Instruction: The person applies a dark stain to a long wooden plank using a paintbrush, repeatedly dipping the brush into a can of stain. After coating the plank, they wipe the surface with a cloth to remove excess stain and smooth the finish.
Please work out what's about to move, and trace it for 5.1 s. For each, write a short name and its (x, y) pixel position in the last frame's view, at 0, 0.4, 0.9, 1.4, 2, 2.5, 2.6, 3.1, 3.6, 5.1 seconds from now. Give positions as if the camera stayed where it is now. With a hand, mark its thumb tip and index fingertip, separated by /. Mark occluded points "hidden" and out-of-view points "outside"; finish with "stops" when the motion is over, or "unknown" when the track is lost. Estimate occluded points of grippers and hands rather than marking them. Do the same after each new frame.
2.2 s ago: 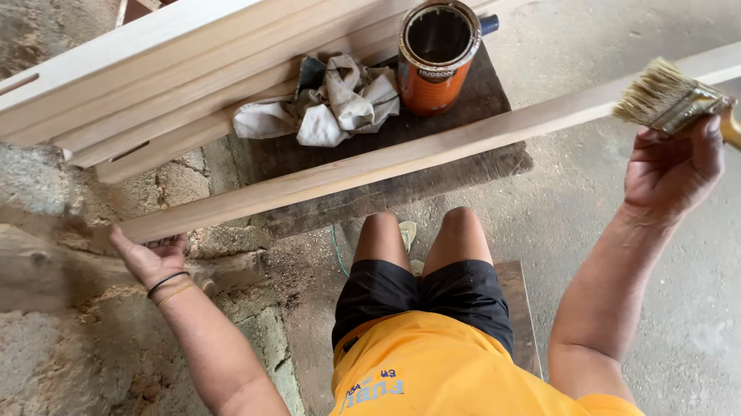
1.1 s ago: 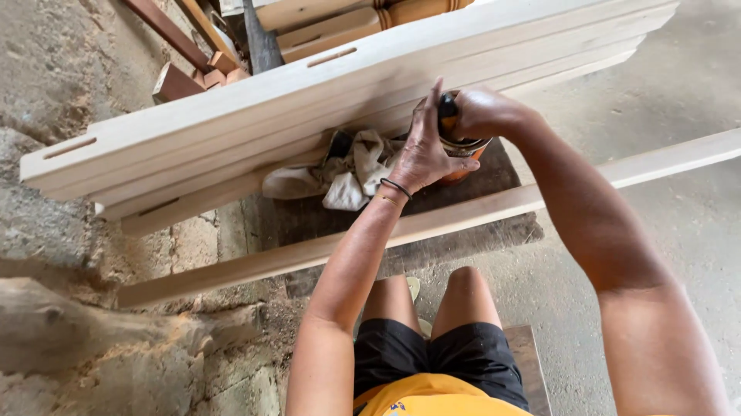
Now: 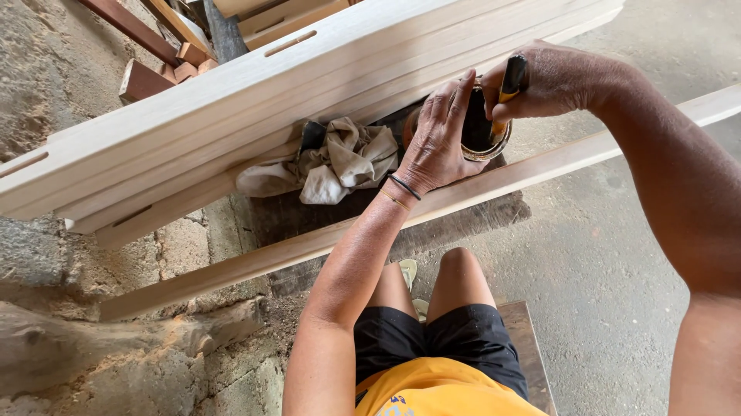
yellow-handled paintbrush: (507, 98) (513, 89) (493, 54) (515, 48) (724, 220) (632, 218) (598, 227) (703, 186) outside (705, 184)
long narrow wooden plank: (452, 196) (452, 196) (452, 196) (452, 196) (452, 196) (463, 188) (471, 185) (477, 182) (487, 173) (489, 171)
orange can of stain: (465, 122) (464, 120) (450, 118) (434, 122) (423, 127) stops
left hand: (490, 155)/(467, 76) (487, 151)/(459, 73) (475, 140)/(415, 64) (461, 138)/(396, 67) (418, 187)/(407, 182) (453, 200)/(436, 197) (454, 200)/(436, 199) (456, 197)/(444, 200) stops
right hand: (502, 114)/(490, 116) (509, 108)/(502, 110) (479, 47)/(487, 50) (500, 37)/(506, 49) (730, 218)/(728, 213) (620, 207)/(631, 212) (582, 216)/(591, 215) (689, 174)/(698, 178) outside (685, 179)/(689, 174)

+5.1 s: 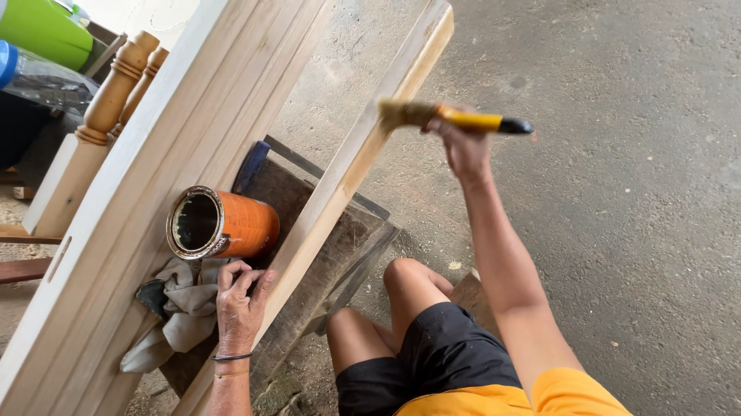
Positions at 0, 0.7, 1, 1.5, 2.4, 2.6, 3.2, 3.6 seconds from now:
yellow-handled paintbrush: (452, 117) (503, 76) (496, 100) (519, 72) (437, 176) (471, 117) (408, 196) (327, 310)
long narrow wooden plank: (325, 206) (325, 208) (325, 208) (325, 210) (319, 225) (320, 229) (309, 240) (295, 267)
left hand: (270, 277)/(266, 276) (270, 279)/(266, 277) (270, 280)/(266, 278) (271, 281)/(266, 279) (271, 282)/(263, 285) (273, 285)/(264, 287) (252, 302)/(237, 292) (226, 342)/(207, 332)
right hand: (432, 125)/(435, 117) (497, 72)/(501, 71) (481, 95)/(487, 86) (506, 62)/(512, 60) (415, 177)/(423, 163) (449, 111)/(460, 104) (394, 194)/(411, 178) (313, 310)/(315, 291)

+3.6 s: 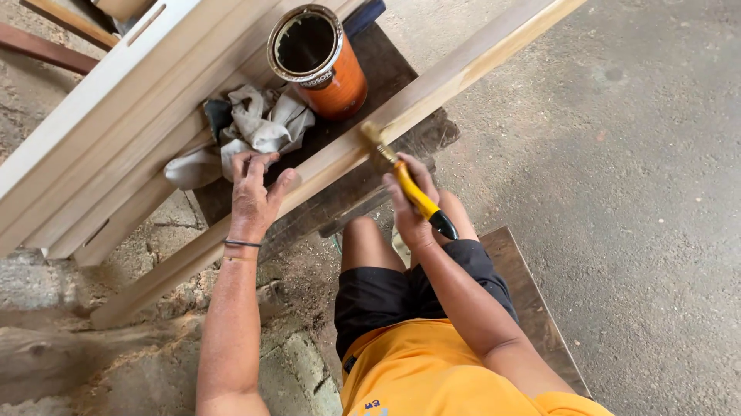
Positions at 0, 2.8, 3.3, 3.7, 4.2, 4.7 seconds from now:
yellow-handled paintbrush: (404, 179) (470, 154) (543, 134) (545, 130) (511, 122) (471, 131)
long narrow wooden plank: (377, 131) hidden hidden hidden (390, 115) (388, 120)
right hand: (388, 174)/(402, 156) (444, 150)/(462, 127) (525, 128)/(549, 109) (526, 121)/(548, 107) (493, 114)/(510, 101) (448, 127)/(457, 105)

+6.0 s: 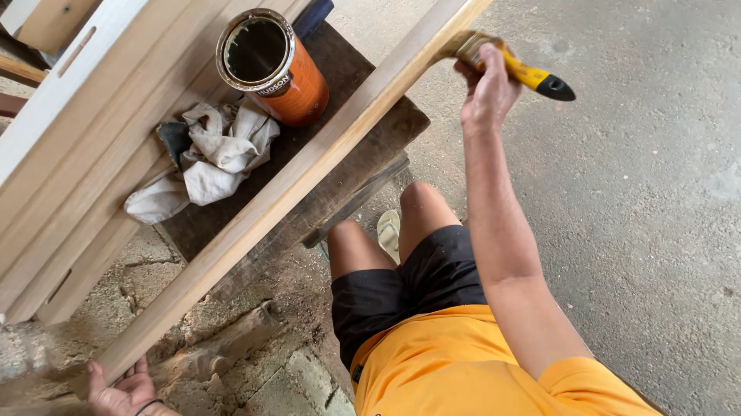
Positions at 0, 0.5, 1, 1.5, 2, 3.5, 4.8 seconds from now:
yellow-handled paintbrush: (505, 64) (435, 128) (354, 204) (454, 111) (352, 198) (327, 225) (389, 161)
long narrow wooden plank: (353, 121) (349, 119) (348, 124) (347, 125) (339, 133) stops
left hand: (90, 364)/(97, 358) (94, 357)/(92, 364) (90, 361)/(90, 363) (64, 369)/(63, 391) (50, 380)/(47, 404) (45, 384)/(39, 405) (25, 385)/(11, 411)
right hand: (488, 50)/(497, 45) (417, 119)/(426, 113) (335, 202)/(339, 185) (434, 103)/(445, 94) (332, 193)/(344, 169) (308, 230)/(305, 205) (369, 151)/(377, 144)

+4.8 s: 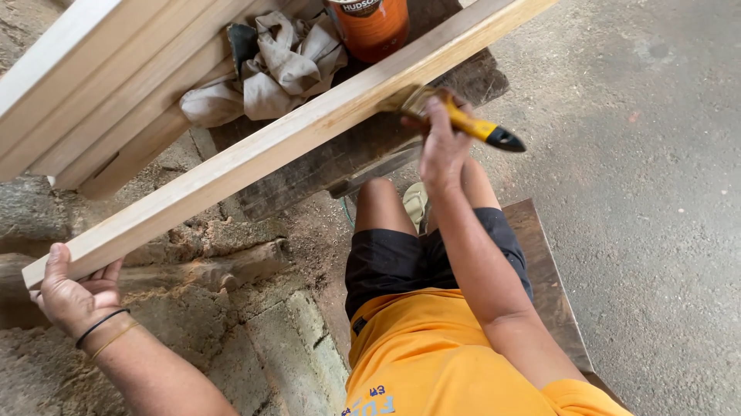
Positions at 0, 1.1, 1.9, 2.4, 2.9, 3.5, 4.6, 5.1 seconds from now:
yellow-handled paintbrush: (452, 116) (363, 168) (559, 20) outside outside outside outside outside
long narrow wooden plank: (394, 80) (390, 79) (387, 90) (388, 90) (387, 90) (378, 94) stops
left hand: (59, 245)/(43, 264) (58, 242)/(42, 261) (103, 248)/(102, 265) (122, 247)/(119, 256) stops
right hand: (435, 98)/(443, 94) (344, 162)/(352, 143) (537, 11)/outside outside outside outside outside unknown

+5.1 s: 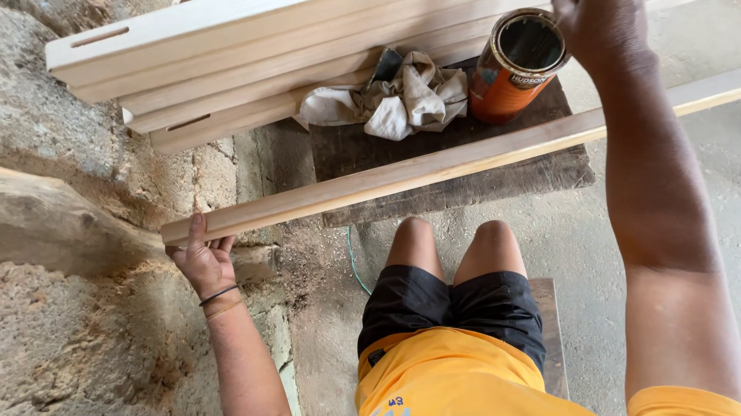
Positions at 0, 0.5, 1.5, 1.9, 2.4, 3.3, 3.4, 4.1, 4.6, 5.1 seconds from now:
yellow-handled paintbrush: (620, 21) (645, 38) (593, 206) (554, 207) (514, 215) (629, 182) (632, 183) (555, 207) (634, 166) (591, 206)
left hand: (197, 217)/(177, 225) (186, 222)/(178, 225) (152, 227)/(130, 240) (151, 231)/(127, 244) (153, 240)/(128, 256) (161, 227)/(141, 239) (162, 221)/(140, 237) (163, 208)/(143, 224) (169, 207)/(157, 220) (174, 226)/(163, 231)

